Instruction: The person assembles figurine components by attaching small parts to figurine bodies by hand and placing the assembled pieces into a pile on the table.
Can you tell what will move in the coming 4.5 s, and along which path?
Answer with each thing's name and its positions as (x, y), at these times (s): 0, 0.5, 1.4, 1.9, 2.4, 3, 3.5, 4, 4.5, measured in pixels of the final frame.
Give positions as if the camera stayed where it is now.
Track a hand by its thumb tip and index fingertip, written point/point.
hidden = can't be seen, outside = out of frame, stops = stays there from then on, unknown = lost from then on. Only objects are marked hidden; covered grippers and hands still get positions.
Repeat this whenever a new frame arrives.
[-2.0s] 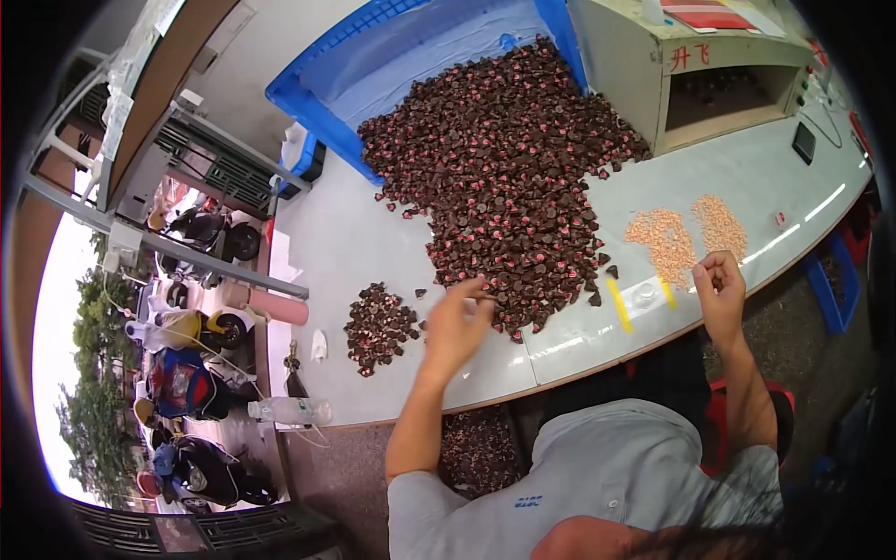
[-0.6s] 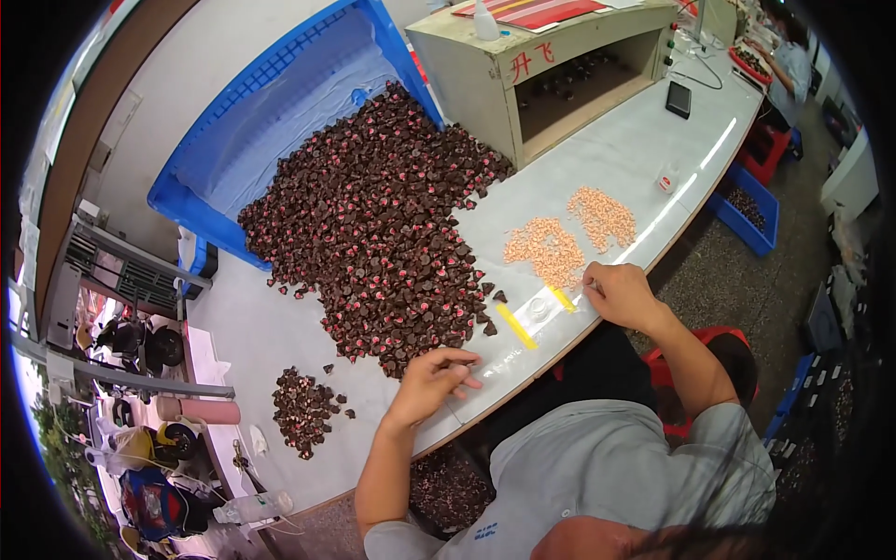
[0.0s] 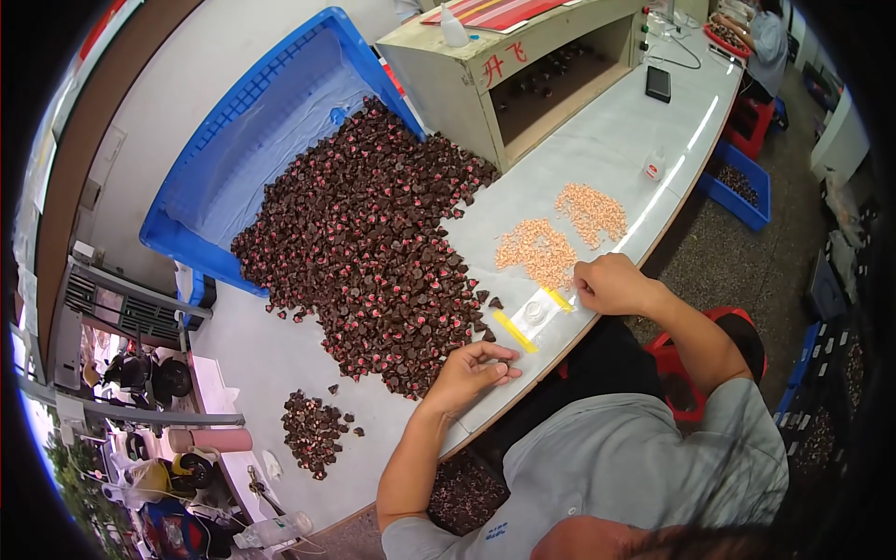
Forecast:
dark brown figurine body: (501, 367) (521, 375) (519, 366) (521, 353) (518, 359) (519, 359) (520, 361) (522, 367) (524, 372)
right hand: (585, 288)/(586, 283) (525, 367)/(526, 359) (550, 304)/(556, 300) (538, 339)/(540, 333) (524, 357)/(525, 350) (607, 239)/(606, 238) (600, 248)/(598, 245) (564, 314)/(563, 308) (527, 367)/(528, 357)

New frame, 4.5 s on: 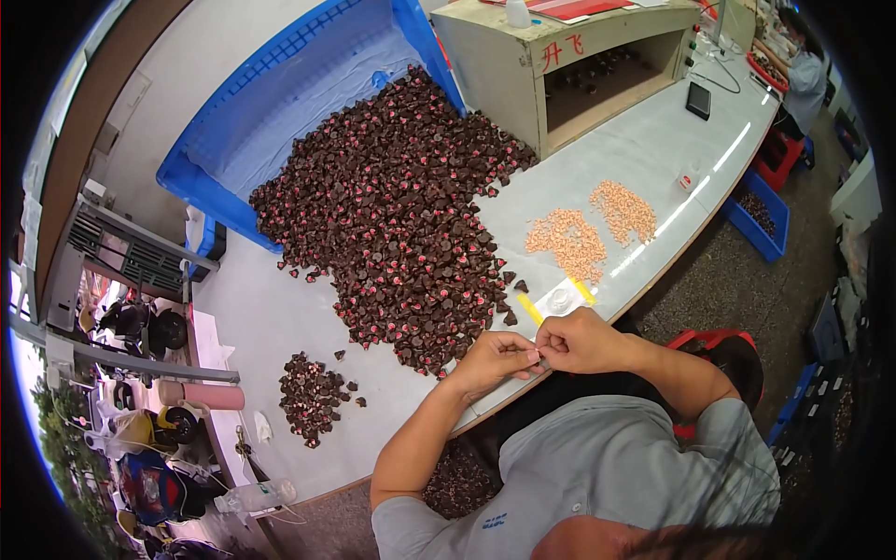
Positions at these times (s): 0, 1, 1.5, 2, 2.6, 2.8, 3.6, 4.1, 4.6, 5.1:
dark brown figurine body: (441, 375) (441, 375) (441, 375) (441, 375) (441, 375) (441, 375) (441, 375) (446, 379) (468, 372) (524, 341)
left hand: (536, 352)/(539, 352) (532, 343)/(540, 336) (530, 343)/(538, 336) (527, 348)/(536, 343) (339, 363)/(323, 352) (338, 357)/(326, 344) (390, 324)/(361, 313) (441, 386)/(435, 371) (467, 378)/(466, 367) (522, 336)/(527, 333)
right hand: (544, 354)/(546, 345) (575, 303)/(579, 298) (545, 340)/(548, 334) (534, 342)/(543, 327) (605, 264)/(611, 263) (602, 265)/(608, 266) (594, 278)/(600, 279) (598, 278)/(604, 278) (612, 273)/(612, 270) (613, 280)/(608, 275)

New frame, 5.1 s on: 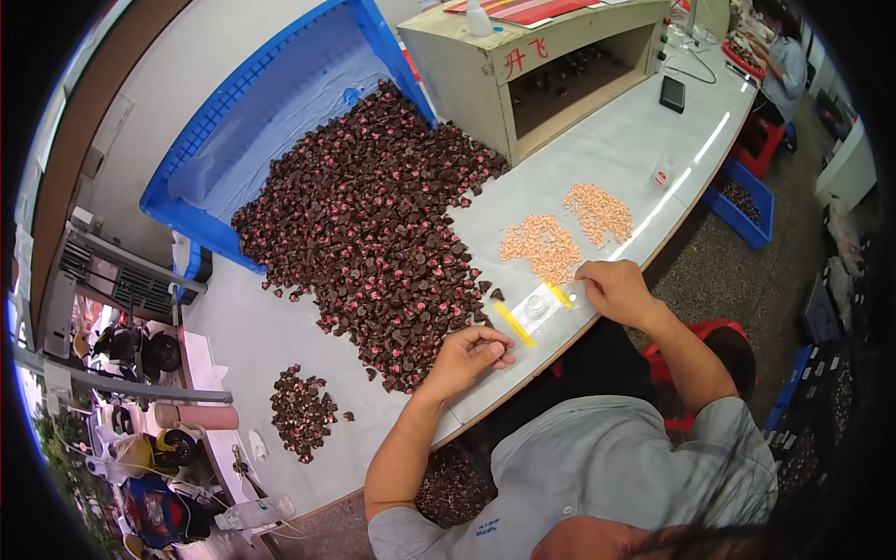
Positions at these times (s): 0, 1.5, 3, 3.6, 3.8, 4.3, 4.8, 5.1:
dark brown figurine body: (503, 349) (522, 359) (523, 349) (520, 348) stops
left hand: (502, 343)/(507, 340) (520, 358)/(525, 353) (517, 350)/(524, 340) stops
right hand: (591, 282)/(586, 277) (529, 355)/(531, 349) (558, 297)/(561, 292) (526, 346)/(528, 339) (524, 348)/(527, 342) (573, 272)/(573, 271) (608, 245)/(607, 242) (608, 243)/(609, 239)

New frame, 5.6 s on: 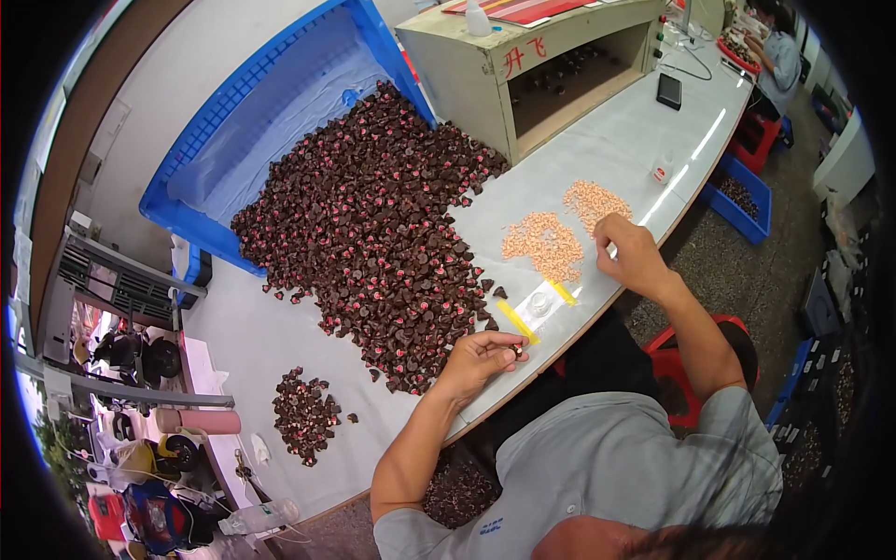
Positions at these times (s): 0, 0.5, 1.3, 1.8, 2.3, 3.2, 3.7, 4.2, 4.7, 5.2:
dark brown figurine body: (517, 350) (522, 358) (516, 354) (522, 358) (524, 364) (521, 350) (522, 355) (515, 357) (497, 339) (506, 342)
tiny peach plastic part: (610, 249) (576, 286) (514, 345) (519, 349) (523, 357) hidden hidden hidden hidden hidden
left hand: (515, 353)/(519, 338) (516, 354)/(522, 352) (509, 346)/(515, 345) (513, 351)/(519, 352) (520, 358)/(524, 357) (516, 351)/(525, 339) (516, 353)/(524, 343) (511, 355)/(517, 345) (498, 347)/(491, 329) (505, 348)/(504, 333)
right hand: (601, 251)/(602, 246) (524, 351)/(527, 344) (523, 350)/(529, 348) (529, 350)/(529, 344) (536, 355)/(536, 349) (545, 324)/(545, 319) (528, 349)/(530, 340) (515, 341)/(519, 323) (534, 319)/(540, 313) (522, 344)/(525, 339)

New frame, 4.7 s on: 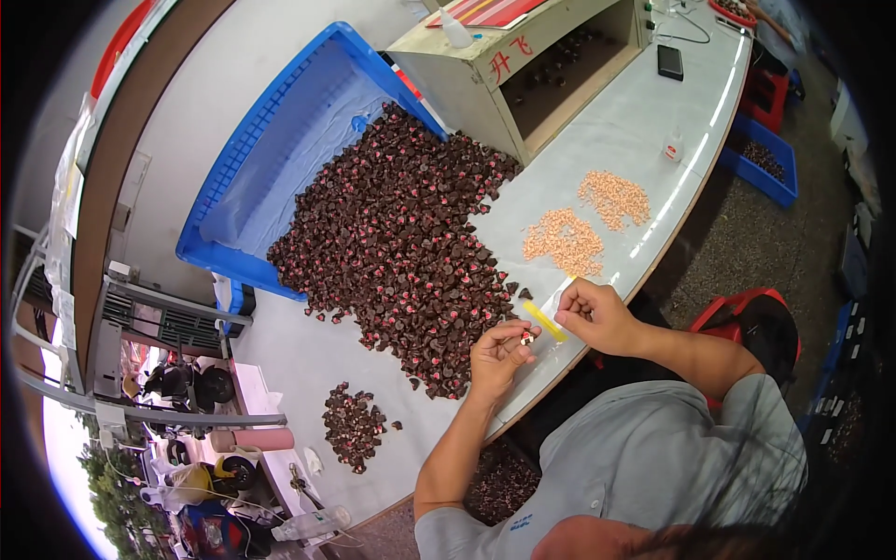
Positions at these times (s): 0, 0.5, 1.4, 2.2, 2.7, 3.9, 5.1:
right hand: (559, 316)/(565, 310) (548, 342)/(550, 338) (549, 345)/(549, 340) (548, 346)/(549, 343) (544, 343)/(546, 338) (547, 344)/(551, 341) (572, 327)/(574, 325)

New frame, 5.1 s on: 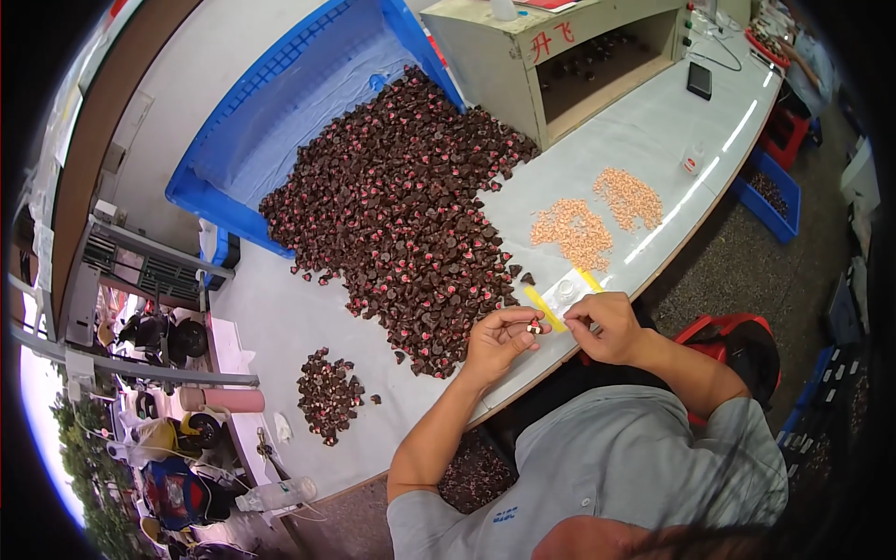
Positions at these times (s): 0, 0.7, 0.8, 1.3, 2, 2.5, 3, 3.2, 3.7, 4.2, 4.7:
dark brown figurine body: (399, 356) (399, 356) (399, 356) (383, 361) (542, 345) (543, 341) (547, 346) (548, 344) (543, 336) stops
left hand: (530, 333)/(532, 313) (334, 375)/(315, 369) (374, 363)/(358, 360) (392, 362)/(383, 358) (540, 343)/(549, 337) (543, 339)/(547, 335) (548, 345)/(550, 343) (549, 343)/(552, 341) (545, 336)/(551, 327) stops
right hand: (572, 318)/(574, 317) (595, 287)/(597, 285) (596, 288)/(598, 285) (616, 260)/(617, 258) (582, 313)/(586, 307) (552, 340)/(547, 329) (555, 342)/(556, 336) (557, 341)/(560, 334) (587, 286)/(590, 282) (574, 308)/(581, 305) (554, 333)/(560, 326)

